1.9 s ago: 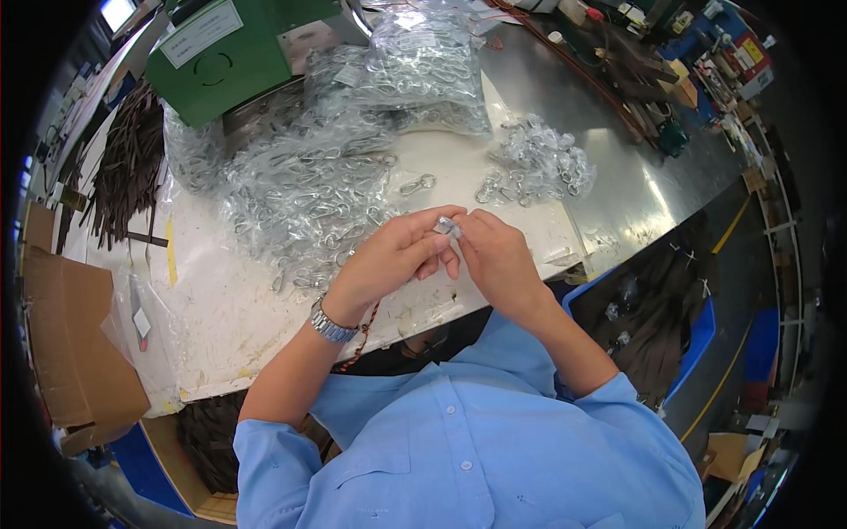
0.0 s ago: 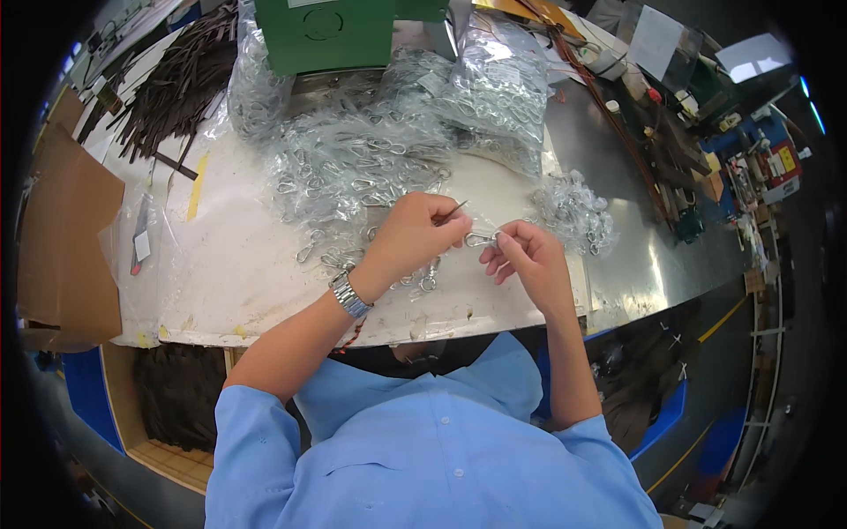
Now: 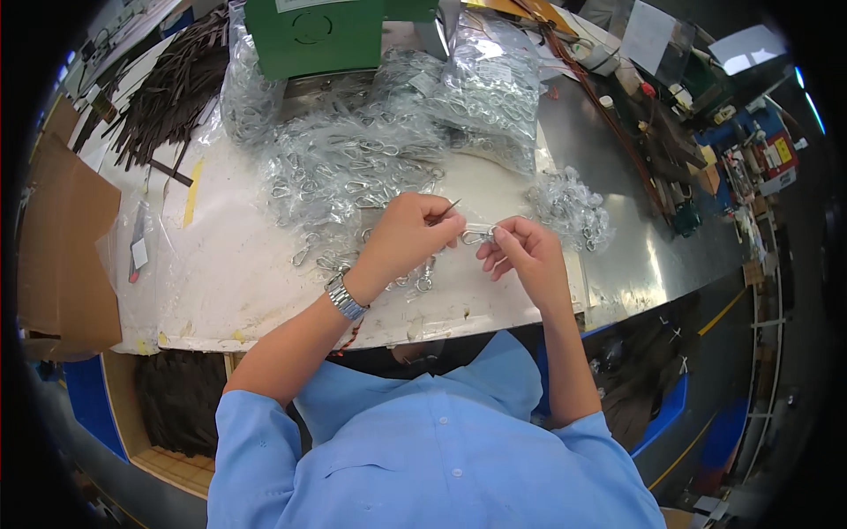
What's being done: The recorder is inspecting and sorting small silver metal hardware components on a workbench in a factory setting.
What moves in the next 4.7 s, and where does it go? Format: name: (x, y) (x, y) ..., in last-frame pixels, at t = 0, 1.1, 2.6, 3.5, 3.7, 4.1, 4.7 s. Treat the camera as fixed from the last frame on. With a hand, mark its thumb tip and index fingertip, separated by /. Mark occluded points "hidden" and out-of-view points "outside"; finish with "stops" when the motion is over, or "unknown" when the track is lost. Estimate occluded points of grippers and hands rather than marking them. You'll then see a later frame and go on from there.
thin pointed tool with braided cord: (443, 212) hidden (453, 231) (420, 206) (426, 207) (424, 206) (426, 214)
silver snap hook in plastic sleeve: (479, 235) (483, 247) (480, 237) (474, 219) stops
left hand: (463, 227)/(451, 242) (482, 245)/(481, 245) (480, 243)/(480, 257) (461, 210)/(473, 208) (464, 213)/(476, 207) (464, 212)/(472, 209) (463, 213)/(460, 213)
right hand: (496, 233)/(488, 243) (492, 228)/(501, 249) (509, 218)/(482, 211) (513, 215)/(487, 209) (514, 214)/(488, 205) (509, 215)/(489, 206) (499, 220)/(480, 203)

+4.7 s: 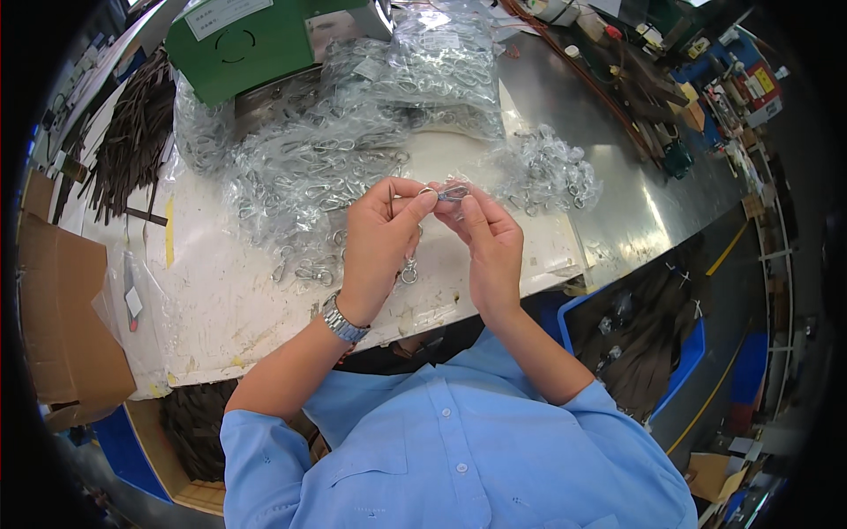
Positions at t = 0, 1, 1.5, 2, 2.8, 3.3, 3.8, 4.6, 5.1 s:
thin pointed tool with braided cord: (392, 204) (407, 215) (431, 198) (412, 193) (380, 186) (416, 203) (428, 214) (418, 212) (407, 214)
silver snap hook in plastic sleeve: (446, 193) (444, 227) (461, 235) (453, 222) (482, 171) stops
silver snap hook in plastic sleeve: hidden hidden hidden hidden (431, 234) (453, 220) (454, 222) (451, 231) (503, 206)
left hand: (429, 195)/(427, 195) (444, 216)/(439, 223) (418, 194)/(436, 183) (441, 229)/(463, 214) (398, 190)/(407, 183) (441, 209)/(435, 215) (444, 212)/(436, 210) (443, 218)/(442, 225) (439, 210)/(441, 201)
right hand: (470, 196)/(448, 180) (446, 240)/(437, 241) (475, 238)/(469, 257) (460, 229)/(450, 246) (444, 244)/(454, 238) (464, 217)/(451, 226) (474, 217)/(458, 218) (459, 239)/(447, 248) (486, 209)/(462, 217)

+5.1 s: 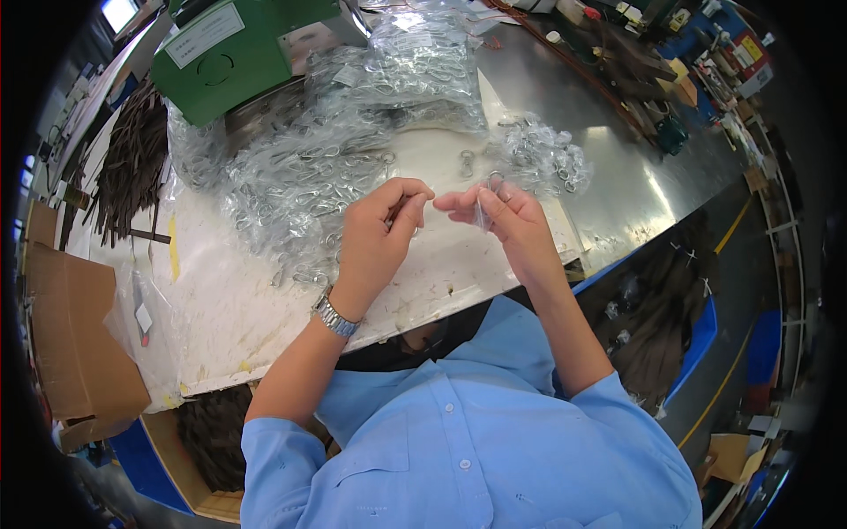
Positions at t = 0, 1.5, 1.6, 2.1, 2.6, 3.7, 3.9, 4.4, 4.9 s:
thin pointed tool with braided cord: (396, 212) (422, 220) (413, 215) (406, 211) (381, 193) (399, 180) (356, 163) (381, 194) (405, 190)
silver snap hook in plastic sleeve: (490, 196) (457, 210) (444, 207) (445, 241) (443, 216) hidden hidden hidden hidden
left hand: (427, 205)/(429, 196) (453, 228)/(461, 234) (446, 219)/(452, 226) (446, 223)/(449, 223) (417, 194)/(429, 196) (415, 200)/(430, 197) (363, 166)/(381, 164) (407, 186)/(405, 176) (431, 196)/(427, 191)
right hand: (472, 200)/(450, 210) (476, 166)/(432, 176) (462, 192)/(430, 194) (454, 231)/(440, 254) (454, 227)/(450, 244) (500, 179)/(501, 178) (436, 219)/(450, 195) (453, 215)/(459, 209) (449, 206)/(450, 203)

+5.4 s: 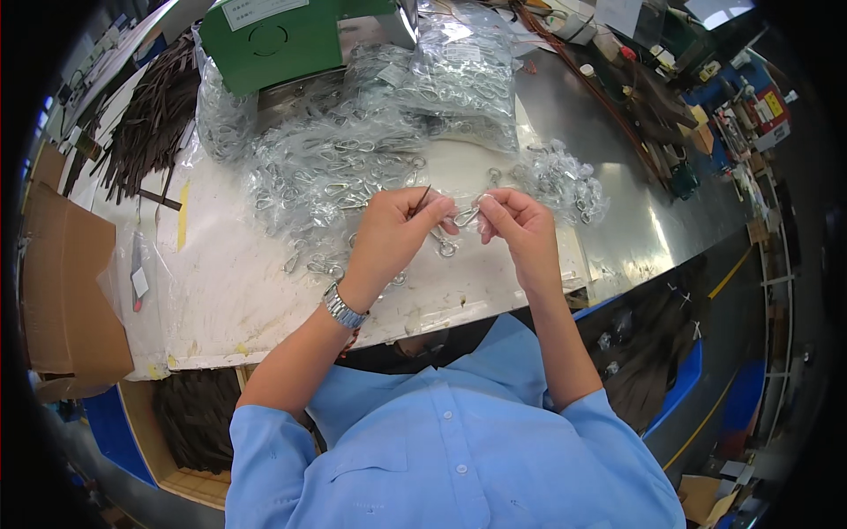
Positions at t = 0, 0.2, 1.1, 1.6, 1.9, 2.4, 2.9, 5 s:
thin pointed tool with braided cord: (420, 202) (422, 206) (432, 221) (435, 222) (438, 223) (435, 218) (427, 220) (436, 204)
silver snap hook in plastic sleeve: (467, 214) (476, 212) (470, 217) (479, 209) (475, 221) (463, 220) (481, 217) (503, 211)
left hand: (449, 204)/(451, 214) (450, 209)/(458, 214) (469, 233)/(472, 242) (474, 236)/(481, 235) (475, 238)/(481, 240) (466, 232)/(474, 243) (466, 230)/(468, 248) (440, 215)/(451, 196)
right hand: (485, 200)/(476, 203) (497, 193)/(482, 200) (487, 202)/(474, 198) (489, 200)/(479, 188) (489, 200)/(476, 197) (479, 210)/(461, 202) (508, 194)/(483, 199) (493, 218)/(479, 224)

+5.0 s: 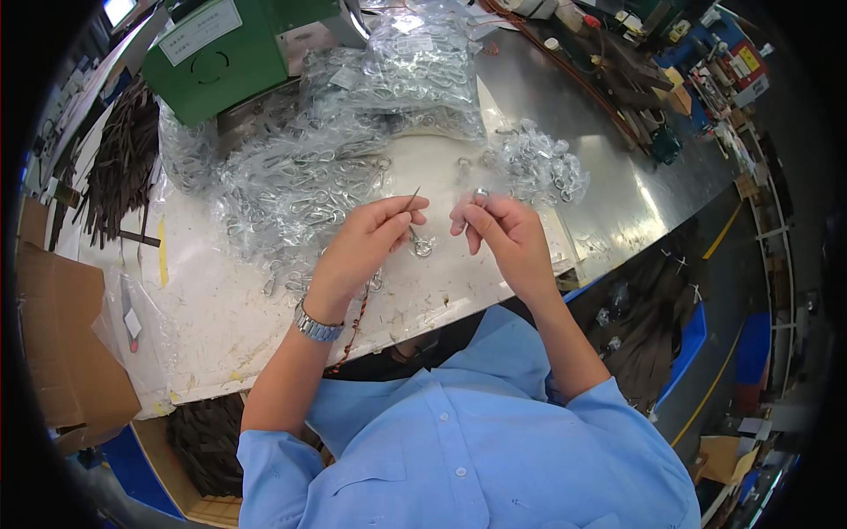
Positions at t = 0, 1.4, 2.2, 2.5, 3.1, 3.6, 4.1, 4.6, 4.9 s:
thin pointed tool with braided cord: (409, 204) (387, 181) (418, 190) (403, 190) (411, 218) (413, 220) (408, 218) (406, 225) (378, 209)
silver snap hook in plastic sleeve: (420, 245) (428, 224) (448, 221) (455, 211) (462, 214) (450, 218) (442, 220) (453, 220) (433, 211)
left hand: (413, 215)/(424, 192) (401, 188)/(408, 187) (440, 197)/(434, 206) (429, 195)/(425, 207) (447, 221)/(456, 235) (445, 223)/(450, 242) (444, 228)/(453, 237) (448, 236)/(458, 237) (420, 207)/(432, 201)
right hand: (468, 210)/(455, 218) (432, 234)/(446, 224) (465, 209)/(452, 221) (476, 194)/(463, 206) (474, 185)/(470, 209) (463, 203)/(434, 208) (457, 203)/(427, 211) (480, 186)/(453, 192) (479, 189)/(452, 196)

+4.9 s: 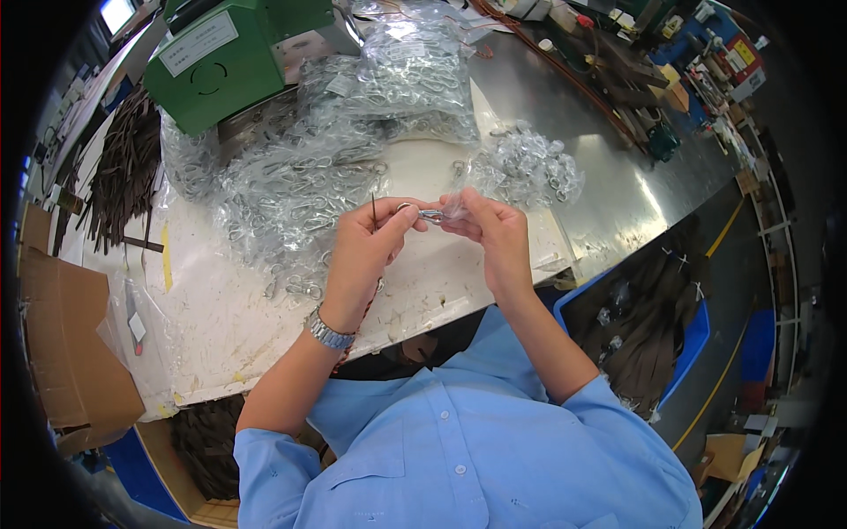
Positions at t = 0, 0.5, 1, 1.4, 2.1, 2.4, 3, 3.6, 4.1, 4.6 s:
thin pointed tool with braided cord: (373, 213) (387, 220) (390, 223) (390, 218) (399, 220) (373, 208) (376, 193) (379, 180) (376, 186) (394, 208)
silver snap hook in plastic sleeve: (427, 214) (439, 218) (441, 220) (449, 217) (433, 240) (431, 224) (447, 240) hidden hidden hidden
silver snap hook in plastic sleeve: hidden hidden hidden hidden hidden hidden (395, 213) (395, 213) (412, 216) (428, 226)
left hand: (414, 210)/(426, 205) (424, 219)/(434, 211) (426, 223)/(425, 228) (425, 224)/(428, 222) (429, 223)/(423, 235) (399, 201)/(409, 208) (441, 251)/(463, 232) (383, 189)/(400, 189) (383, 190)/(396, 187) (414, 220)/(409, 224)
right hand: (472, 191)/(446, 199) (476, 193)/(445, 192) (461, 204)/(435, 193) (469, 197)/(441, 201) (434, 246)/(430, 255) (442, 234)/(442, 234) (456, 244)/(449, 262) (499, 179)/(501, 157) (424, 228)/(429, 216) (438, 223)/(432, 233)

